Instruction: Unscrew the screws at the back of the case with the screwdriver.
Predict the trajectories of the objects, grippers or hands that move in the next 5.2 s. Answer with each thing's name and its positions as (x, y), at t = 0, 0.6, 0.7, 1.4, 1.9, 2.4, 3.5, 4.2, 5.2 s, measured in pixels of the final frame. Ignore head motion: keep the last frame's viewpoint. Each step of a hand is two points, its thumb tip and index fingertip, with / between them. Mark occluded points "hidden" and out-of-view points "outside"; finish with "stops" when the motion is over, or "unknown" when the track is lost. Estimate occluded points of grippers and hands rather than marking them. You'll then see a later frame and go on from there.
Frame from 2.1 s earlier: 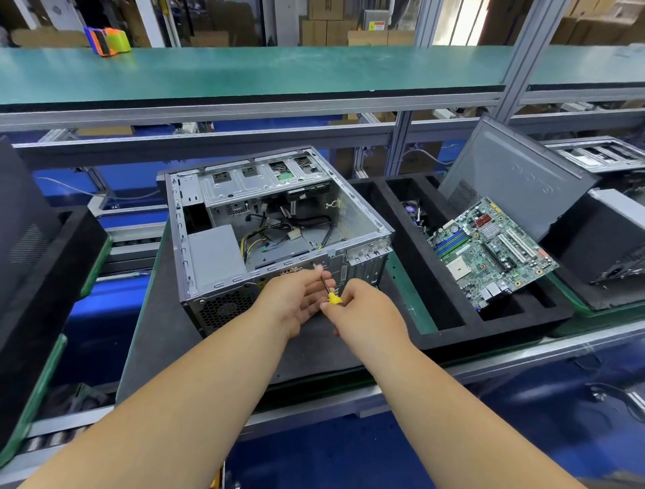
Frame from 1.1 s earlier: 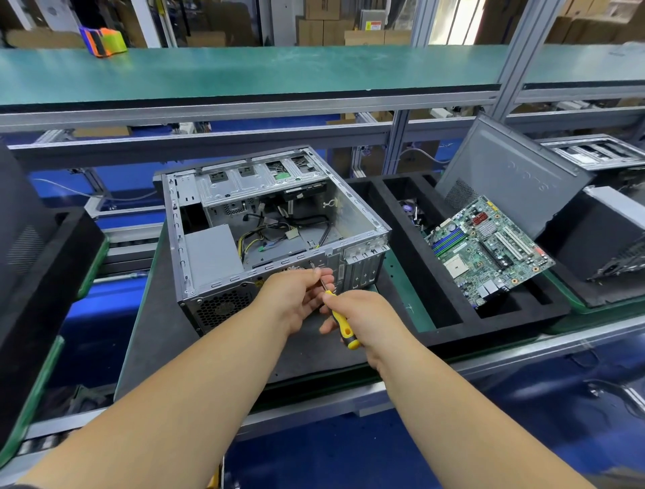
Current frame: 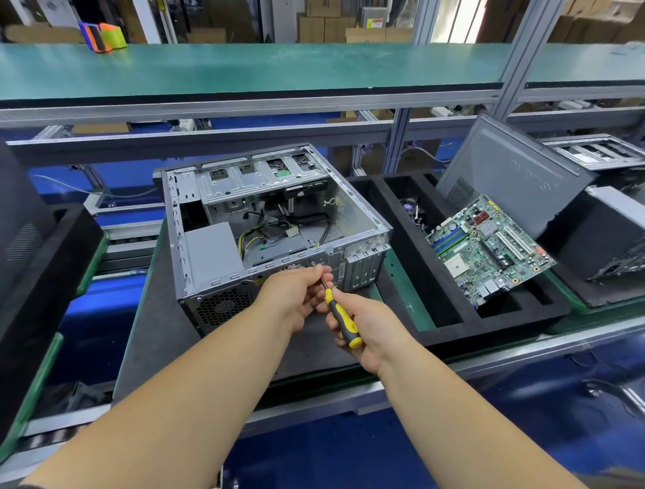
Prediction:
yellow and black screwdriver: (336, 307) (333, 294) (337, 295) (338, 305) (336, 295) (337, 311) (340, 294) (351, 294) (446, 276)
left hand: (321, 269)/(331, 272) (308, 269)/(325, 265) (314, 267)/(324, 264) (316, 260)/(322, 263) (312, 259)/(320, 262) (312, 262)/(320, 262) (316, 254)/(323, 261) (315, 260)/(324, 263) (393, 268)/(408, 276)
right hand: (329, 289)/(319, 308) (327, 292)/(342, 308) (329, 297)/(350, 303) (330, 293)/(320, 304) (329, 296)/(342, 302) (325, 295)/(320, 305) (334, 295)/(348, 288) (349, 293)/(353, 295) (430, 285)/(433, 288)

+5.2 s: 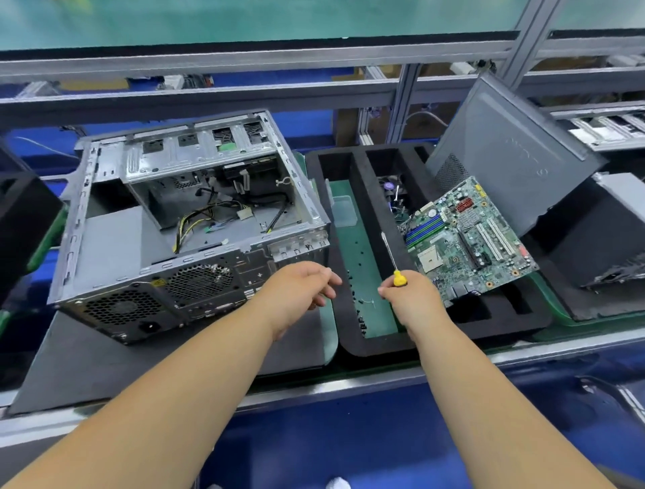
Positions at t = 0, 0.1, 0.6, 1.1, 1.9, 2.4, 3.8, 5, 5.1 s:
yellow and black screwdriver: (399, 278) (398, 284) (381, 261) (268, 283) (169, 329) (171, 326) (169, 319) (179, 318) (179, 313)
left hand: (326, 270)/(342, 282) (325, 270)/(342, 278) (280, 241)/(297, 242) (170, 288)/(161, 238) (162, 286)/(159, 246) (155, 276)/(161, 249) (156, 274)/(160, 252) stops
right hand: (380, 287)/(383, 291) (382, 293)/(384, 296) (368, 270)/(372, 274) (264, 295)/(264, 292) (168, 328)/(165, 347) (170, 327)/(161, 334) (172, 326)/(168, 337) (173, 326)/(187, 326) (178, 333)/(192, 324)

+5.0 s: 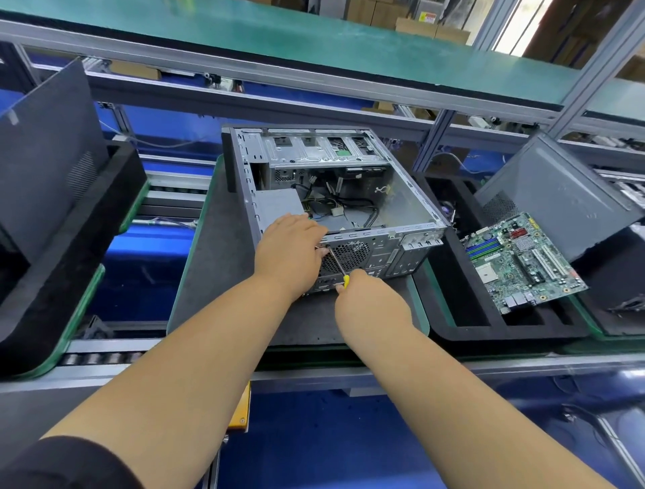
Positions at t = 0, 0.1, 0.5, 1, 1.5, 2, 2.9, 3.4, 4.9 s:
yellow and black screwdriver: (347, 280) (344, 277) (353, 292) (347, 282) (351, 293) (349, 292) (354, 290) (350, 283) (353, 292)
right hand: (345, 286)/(349, 288) (347, 291)/(349, 288) (350, 279)/(337, 303) (347, 279)/(342, 308) (344, 276)/(342, 304) (348, 277)/(340, 298) (348, 277)/(336, 296) (347, 281)/(351, 302) (347, 275)/(341, 304)

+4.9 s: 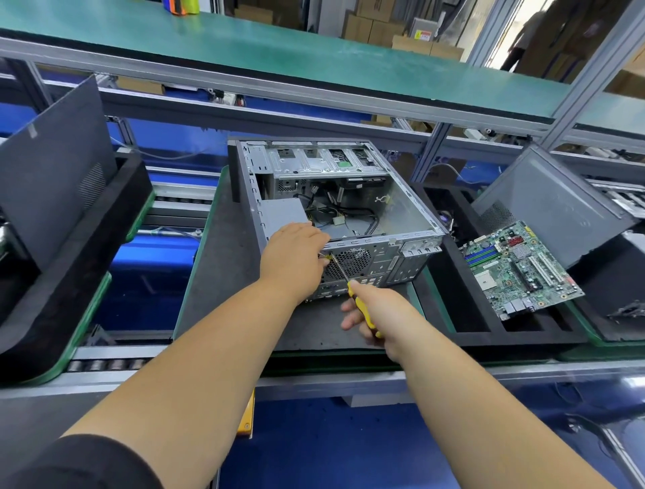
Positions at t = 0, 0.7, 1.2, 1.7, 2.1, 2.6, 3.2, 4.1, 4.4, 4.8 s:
left hand: (328, 254)/(327, 234) (328, 254)/(325, 237) (328, 253)/(327, 233) (327, 254)/(327, 233) (327, 255)/(329, 232) (326, 258)/(335, 267) (330, 253)/(344, 261) (330, 259)/(332, 235) stops
right hand: (350, 279)/(344, 308) (349, 286)/(360, 303) (349, 286)/(339, 302) (346, 287)/(343, 306) (353, 283)/(337, 306) (351, 290)/(335, 306) (343, 285)/(340, 302) (352, 290)/(347, 306) stops

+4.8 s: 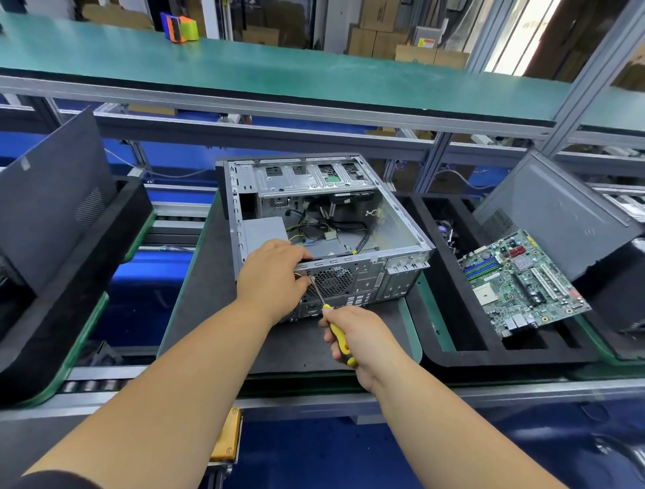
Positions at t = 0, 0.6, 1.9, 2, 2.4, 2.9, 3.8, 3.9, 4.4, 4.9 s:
yellow and black screwdriver: (330, 315) (328, 322) (323, 326) (324, 327) (326, 326) (324, 319) (321, 305) (324, 323) stops
left hand: (309, 274)/(310, 255) (308, 273)/(308, 255) (307, 273)/(308, 253) (306, 273)/(307, 253) (308, 276)/(311, 249) (304, 279)/(311, 242) (315, 274)/(317, 277) stops
right hand: (324, 308)/(320, 325) (325, 309)/(311, 323) (312, 314)/(318, 277) (312, 314)/(316, 269) (318, 313)/(307, 270) (322, 309)/(310, 263) (317, 307)/(312, 267) (324, 310)/(321, 280) (326, 318)/(305, 333) (315, 319)/(317, 329)

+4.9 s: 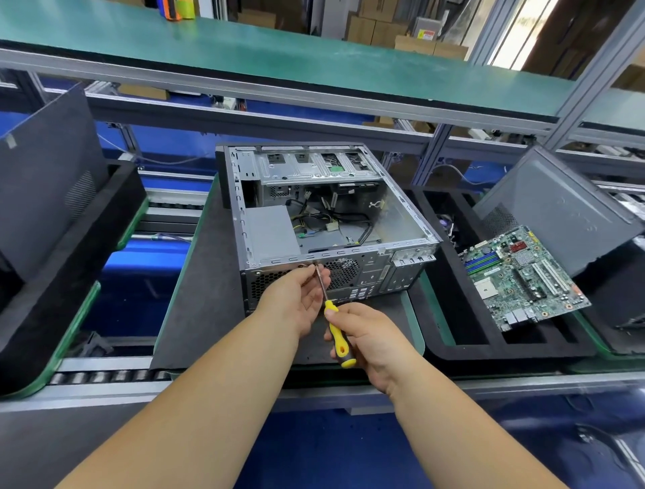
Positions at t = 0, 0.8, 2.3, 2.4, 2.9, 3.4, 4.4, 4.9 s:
yellow and black screwdriver: (333, 317) (342, 315) (471, 278) (482, 276) (469, 274) (421, 296) (371, 322) (372, 326)
left hand: (315, 268)/(325, 269) (316, 259)/(328, 266) (448, 277)/(460, 292) (451, 276)/(463, 289) (458, 259)/(474, 269) (373, 236)/(381, 236) (366, 256)/(354, 242) (366, 256)/(358, 249)
right hand: (323, 311)/(325, 322) (332, 299)/(323, 326) (452, 279)/(452, 283) (464, 277)/(464, 280) (458, 280)/(457, 279) (406, 307)/(419, 311) (371, 320)/(372, 327) (372, 315)/(369, 326)

